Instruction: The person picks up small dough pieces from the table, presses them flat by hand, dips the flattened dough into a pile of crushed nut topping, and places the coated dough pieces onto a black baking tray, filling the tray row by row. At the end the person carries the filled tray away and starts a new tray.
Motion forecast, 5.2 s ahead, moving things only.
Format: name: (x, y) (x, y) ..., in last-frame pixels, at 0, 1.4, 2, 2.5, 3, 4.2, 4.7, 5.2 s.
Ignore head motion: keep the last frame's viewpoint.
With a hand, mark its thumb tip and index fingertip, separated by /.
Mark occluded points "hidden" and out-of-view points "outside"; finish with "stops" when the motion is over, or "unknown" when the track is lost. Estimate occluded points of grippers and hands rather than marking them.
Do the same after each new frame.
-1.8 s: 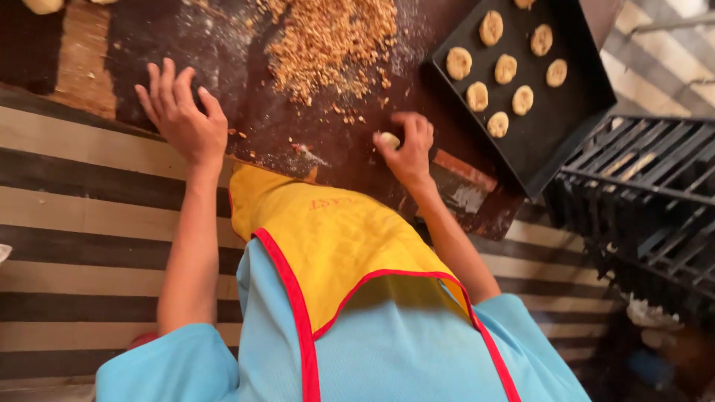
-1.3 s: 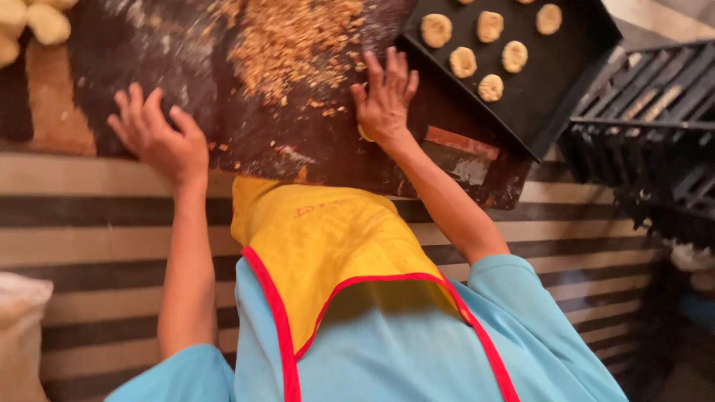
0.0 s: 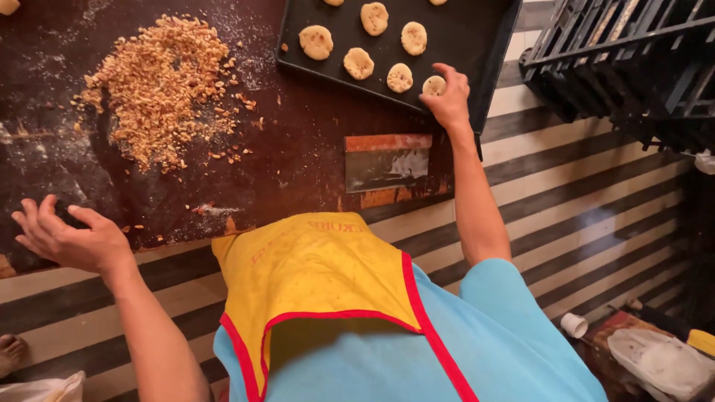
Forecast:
small round dough piece: hidden (63, 114) (235, 147) (238, 144) (240, 140) (477, 55) (469, 81) (390, 113)
left hand: (73, 217)/(55, 201) (96, 197)/(79, 184) (103, 207)/(84, 198) (93, 210)/(74, 199) (92, 205)/(72, 193) (100, 209)/(87, 193) (91, 203)/(75, 186) (84, 204)/(62, 195)
right hand: (429, 94)/(438, 68) (130, 88)/(132, 75) (261, 146)/(266, 128) (239, 108)/(241, 73) (241, 88)/(244, 61) (475, 67)/(477, 56) (463, 86)/(471, 70) (346, 116)/(341, 109)

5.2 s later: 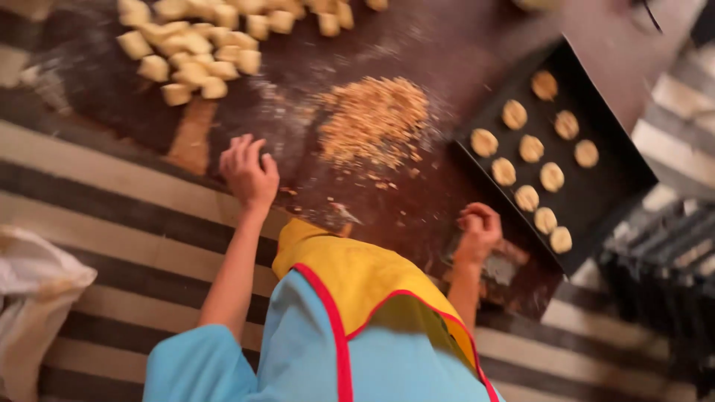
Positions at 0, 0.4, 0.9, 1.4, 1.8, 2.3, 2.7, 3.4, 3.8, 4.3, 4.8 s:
small round dough piece: (154, 69) (154, 69) (247, 141) (357, 202) (358, 209) (341, 155) (371, 203) (368, 200) (370, 194) (368, 186) (377, 197)
left hand: (262, 153)/(257, 139) (188, 91)/(153, 73) (250, 151)/(241, 129) (304, 190)/(312, 165) (225, 154)/(229, 141) (225, 151)/(231, 145) (223, 148)/(228, 141) (220, 143)/(226, 136) (223, 139)/(228, 132) stops
right hand: (473, 215)/(474, 209) (368, 191)/(368, 184) (342, 202)/(342, 194) (351, 206)/(365, 199) (356, 214)/(367, 197) (334, 158)/(348, 148) (361, 199)/(377, 195) (379, 163)/(406, 149) (391, 159)/(418, 147) (396, 157)/(414, 144) (395, 189)/(406, 180)

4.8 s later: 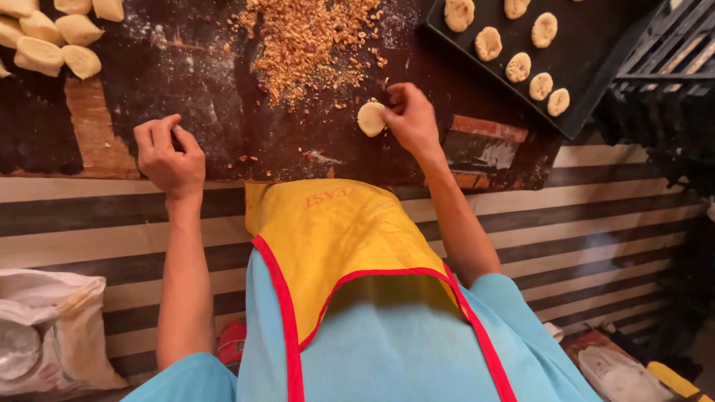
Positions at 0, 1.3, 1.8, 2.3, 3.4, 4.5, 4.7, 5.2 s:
small round dough piece: (372, 118) (568, 63) (557, 61) (553, 61) (550, 79) stops
small round dough piece: (229, 4) (229, 4) (229, 4) (229, 4) (241, 38) (316, 128) (328, 143) (341, 137)
nut-topped dough disc: (544, 29) (544, 29) (527, 46) (527, 61) stops
left hand: (174, 129)/(176, 118) (160, 145)/(155, 134) (160, 147)/(156, 137) (160, 146)/(156, 137) (179, 141)/(175, 137) (187, 147)/(185, 143) (187, 148)/(184, 145) (187, 139)/(183, 135)
right hand: (387, 100)/(395, 84) (553, 65)/(586, 50) (515, 47)/(541, 33) (547, 61)/(559, 48) (257, 50)/(261, 21) (340, 97)/(356, 66) (337, 95)/(351, 60) (365, 118)/(372, 105)

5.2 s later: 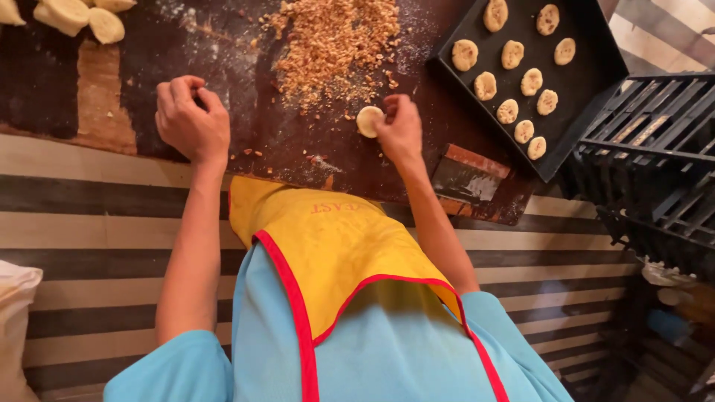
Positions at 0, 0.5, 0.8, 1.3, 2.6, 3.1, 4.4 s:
small round dough piece: (370, 122) (428, 141) (563, 138) (569, 126) (538, 154) stops
small round dough piece: hidden hidden hidden hidden outside (338, 83) (365, 140)
left hand: (200, 89)/(197, 85) (189, 83)/(194, 70) (178, 81)/(180, 70) (163, 90)/(162, 79) (184, 92)/(182, 90) (195, 97)/(190, 93) (203, 92)/(199, 87)
right hand: (380, 109)/(389, 99) (441, 140)/(446, 126) (565, 142)/(565, 135) (561, 124)/(583, 115) outside (333, 91)/(347, 72) (380, 121)/(389, 109)

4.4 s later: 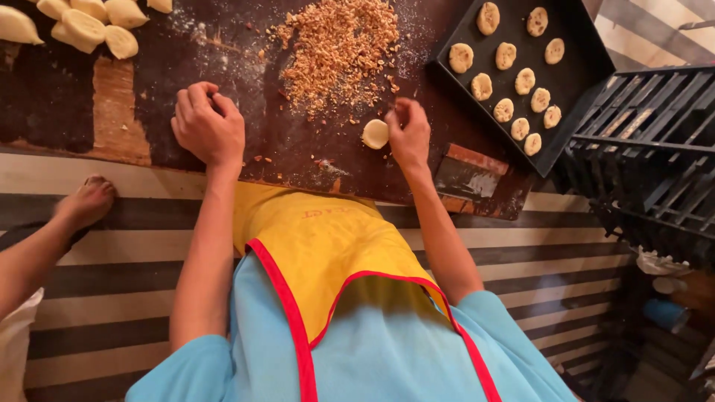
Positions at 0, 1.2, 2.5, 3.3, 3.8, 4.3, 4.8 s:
small round dough piece: (375, 134) (570, 86) hidden (578, 107) (565, 85) (556, 61) (556, 61)
nut-topped dough disc: (554, 51) (554, 51) (560, 90) (565, 82) (544, 66) stops
left hand: (214, 96)/(211, 91) (170, 118)/(170, 107) (164, 112)/(163, 103) (162, 137)/(159, 130) (163, 150)/(162, 143) (207, 132)/(201, 127) (219, 109)/(216, 106)
right hand: (389, 113)/(396, 101) (557, 84)/(580, 82) (555, 80)/(576, 70) (551, 80)/(570, 71) (557, 86)/(576, 76) (478, 53)/(479, 41) outside

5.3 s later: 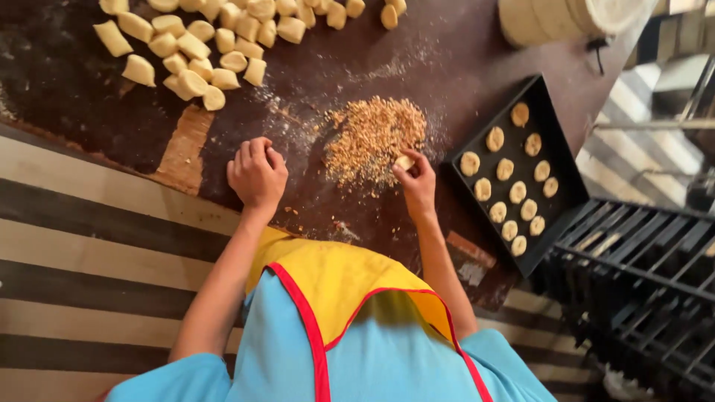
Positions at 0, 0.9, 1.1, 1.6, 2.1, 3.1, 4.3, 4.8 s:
small round dough piece: (550, 186) (550, 186) (550, 186) (550, 186) (550, 186) (550, 186) hidden (563, 195)
small round dough piece: (404, 163) (425, 209) (423, 215) (413, 215) (425, 217) (626, 200) (714, 213) (714, 213)
nut-topped dough disc: (542, 171) (542, 171) (542, 171) (542, 171) (542, 171) (542, 171) (598, 189) (616, 177)
left hand: (269, 148)/(267, 144) (277, 146)/(277, 141) (278, 147)/(277, 142) (270, 148)/(269, 144) (276, 142)/(276, 139) (243, 148)/(246, 139) (247, 147)/(251, 140) (240, 148)/(244, 140)
right hand: (393, 166)/(403, 149) (417, 198)/(429, 190) (424, 173)/(444, 160) (407, 170)/(428, 155) (412, 201)/(421, 193) (547, 196)/(569, 197) (539, 186)/(546, 179) (538, 192)/(551, 187)

